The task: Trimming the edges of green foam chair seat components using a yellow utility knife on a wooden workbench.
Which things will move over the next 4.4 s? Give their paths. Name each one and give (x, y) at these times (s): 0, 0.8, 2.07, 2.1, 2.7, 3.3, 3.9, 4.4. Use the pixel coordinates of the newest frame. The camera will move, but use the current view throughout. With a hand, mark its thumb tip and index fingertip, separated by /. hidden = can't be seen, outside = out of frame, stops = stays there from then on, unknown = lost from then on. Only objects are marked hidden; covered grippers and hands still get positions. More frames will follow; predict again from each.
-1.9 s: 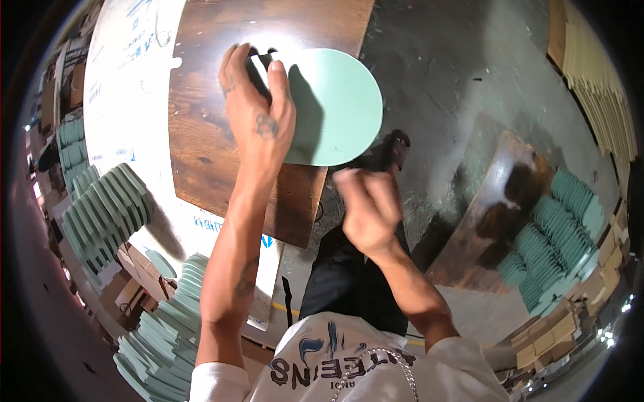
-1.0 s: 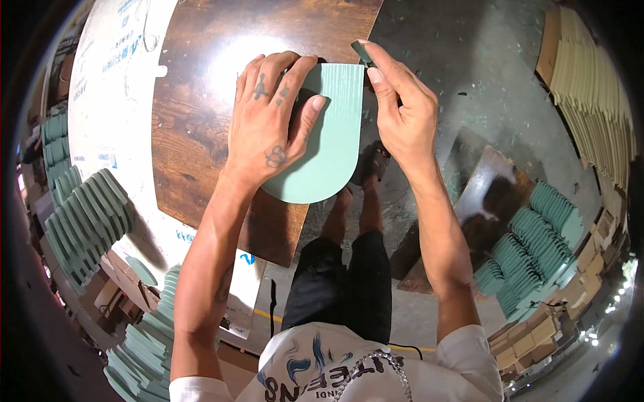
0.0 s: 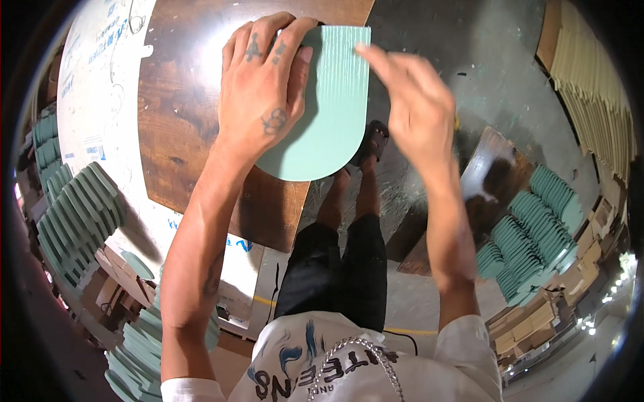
green arch-shaped seat panel: (313, 100) (313, 100) (318, 102) (317, 103) (320, 105) (308, 90) (170, 94) (259, 81)
yellow utility knife: (418, 95) (364, 206) (386, 39) (384, 40) (396, 150) (397, 205) (385, 251) (395, 166)
left hand: (303, 52)/(314, 24) (300, 50)/(312, 22) (275, 77)/(308, 32) (276, 76)/(308, 30) (299, 78)/(306, 35) (343, 167)/(364, 118) (105, 80)/(115, 59) (245, 34)/(207, 27)
right hand: (388, 78)/(355, 52) (344, 204)/(312, 183) (393, 49)/(369, 17) (393, 50)/(369, 19) (389, 97)/(375, 75) (414, 173)/(416, 158) (375, 239)/(384, 226) (384, 181)/(402, 145)

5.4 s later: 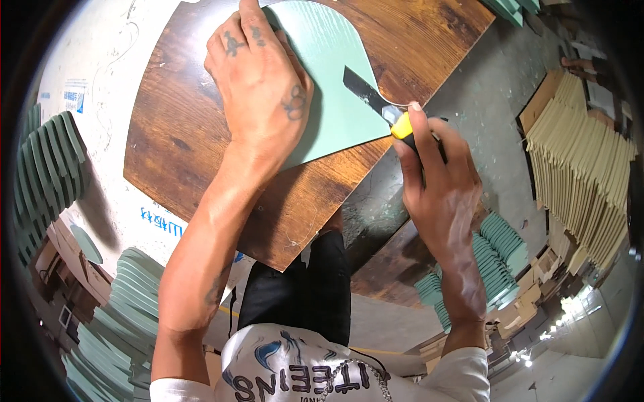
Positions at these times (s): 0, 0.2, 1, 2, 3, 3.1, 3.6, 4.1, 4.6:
green arch-shaped seat panel: (312, 85) (316, 81) (293, 81) (284, 73) (292, 64) (289, 69) (303, 70) (336, 95) (317, 89)
yellow utility knife: (402, 126) (396, 96) (398, 107) (393, 99) (392, 61) (372, 37) outside (417, 246) (433, 222)
left hand: (270, 41)/outside (279, 52)/outside (277, 44)/(238, 37) (263, 33)/(242, 18) (258, 31)/(246, 12) (258, 34)/(245, 12) (274, 23)/(268, 4) (336, 45)/(279, 18) (305, 82)/(272, 37)
right hand: (397, 148)/(409, 112) (390, 119)/(400, 79) (392, 128)/(402, 88) (394, 122)/(393, 80) (397, 77)/(389, 40) (380, 53)/(369, 21) outside (431, 232)/(419, 227) (432, 227)/(447, 221)

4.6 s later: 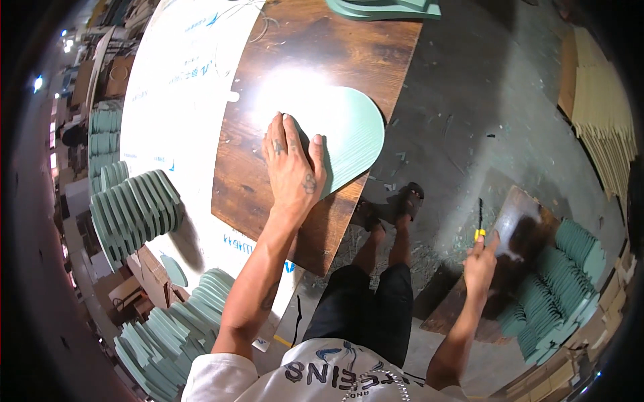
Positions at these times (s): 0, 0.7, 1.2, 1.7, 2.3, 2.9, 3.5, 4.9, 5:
green arch-shaped seat panel: (326, 141) (331, 132) (345, 145) (345, 144) (347, 144) (348, 144) (354, 143) (340, 165) (347, 166)
yellow utility knife: (480, 235) (441, 211) (406, 117) (409, 176) (401, 197) (393, 217) (438, 120) (408, 185) (410, 159)
left hand: (316, 139)/(287, 115) (320, 133)/(276, 110) (359, 118)/(362, 92) (355, 115)/(362, 91) (342, 112)/(354, 89) (332, 105)/(324, 89) (332, 107)/(326, 93) (346, 143)/(319, 114) (348, 141)/(329, 110)
right hand: (478, 240)/(494, 231) (441, 207)/(436, 204) (401, 114)/(392, 89) (397, 172)/(376, 160) (403, 175)/(395, 146) (371, 201)/(359, 181) (423, 118)/(382, 112) (408, 192)/(403, 166) (415, 166)/(399, 139)

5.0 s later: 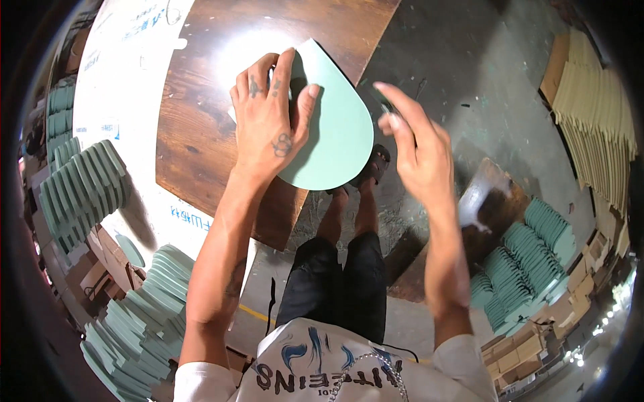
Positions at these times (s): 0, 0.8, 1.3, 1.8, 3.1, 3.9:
yellow utility knife: (390, 113) (376, 163) (367, 191) (419, 96) hidden (315, 200)
left hand: (313, 88)/(293, 51) (300, 82)/(299, 49) (296, 82)/(296, 50) (292, 86)/(298, 50) (286, 87)/(291, 51) (280, 86)/(289, 50)
right hand: (395, 122)/(379, 88) (382, 144)/(363, 116) (355, 190)/(358, 161) (397, 89)/(345, 77) (333, 213)/(319, 196) (310, 203)/(293, 183)

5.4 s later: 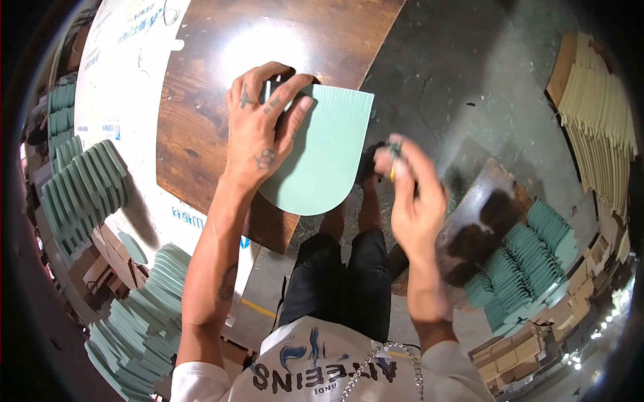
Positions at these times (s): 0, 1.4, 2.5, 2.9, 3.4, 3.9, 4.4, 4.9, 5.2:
green arch-shaped seat panel: (311, 147) (318, 143) (298, 128) (300, 124) (304, 122) (316, 129) (324, 117) (333, 261) (301, 278)
yellow utility knife: (394, 166) hidden (376, 215) (370, 214) (355, 217) (419, 130) (346, 242) (440, 270) (411, 319)
left hand: (308, 101)/(309, 81) (309, 96)/(310, 76) (275, 87)/(270, 70) (271, 86)/(263, 71) (271, 85)/(262, 70) (279, 96)/(272, 81) (275, 90)/(266, 75) (324, 261)/(320, 194) (206, 257)/(233, 227)
right hand: (399, 163)/(392, 136) (381, 129)/(374, 106) (360, 201)/(342, 192) (339, 209)/(319, 200) (328, 216)/(311, 207) (383, 110)/(341, 102) (334, 182)/(339, 185) (381, 239)/(389, 221) (319, 323)/(350, 288)

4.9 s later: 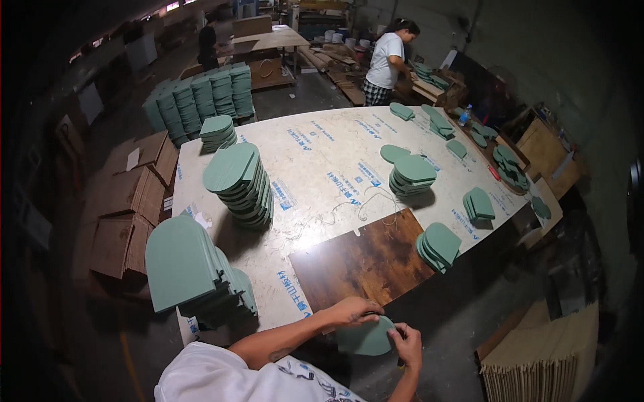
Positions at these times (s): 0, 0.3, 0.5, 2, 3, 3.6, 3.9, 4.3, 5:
green arch-shaped seat panel: (364, 336) (361, 329) (380, 315) (486, 214) (478, 202) (478, 202) (478, 202) (478, 202) hidden
yellow utility knife: (401, 347) (406, 331) (418, 342) (498, 240) (430, 335) (423, 377) (430, 371) (410, 369) (370, 379)
green arch-shaped seat panel: (443, 242) (443, 242) (443, 242) (443, 242) (443, 242) (438, 245) (431, 234) (376, 279) (345, 285)
left hand: (377, 324)/(383, 310) (356, 299)/(356, 301) (359, 285)/(362, 287) (420, 256)/(406, 252) (414, 246)/(410, 244) (411, 235)/(409, 238) (392, 229)/(392, 230) (335, 275)/(337, 274) (348, 271)/(343, 254)
right hand: (391, 328)/(392, 328) (389, 323)/(392, 324) (401, 331)/(406, 334) (501, 214)/(496, 218) (433, 320)/(424, 323) (432, 366)/(424, 366) (440, 362)/(429, 360) (421, 359)/(408, 357) (372, 376)/(368, 373)

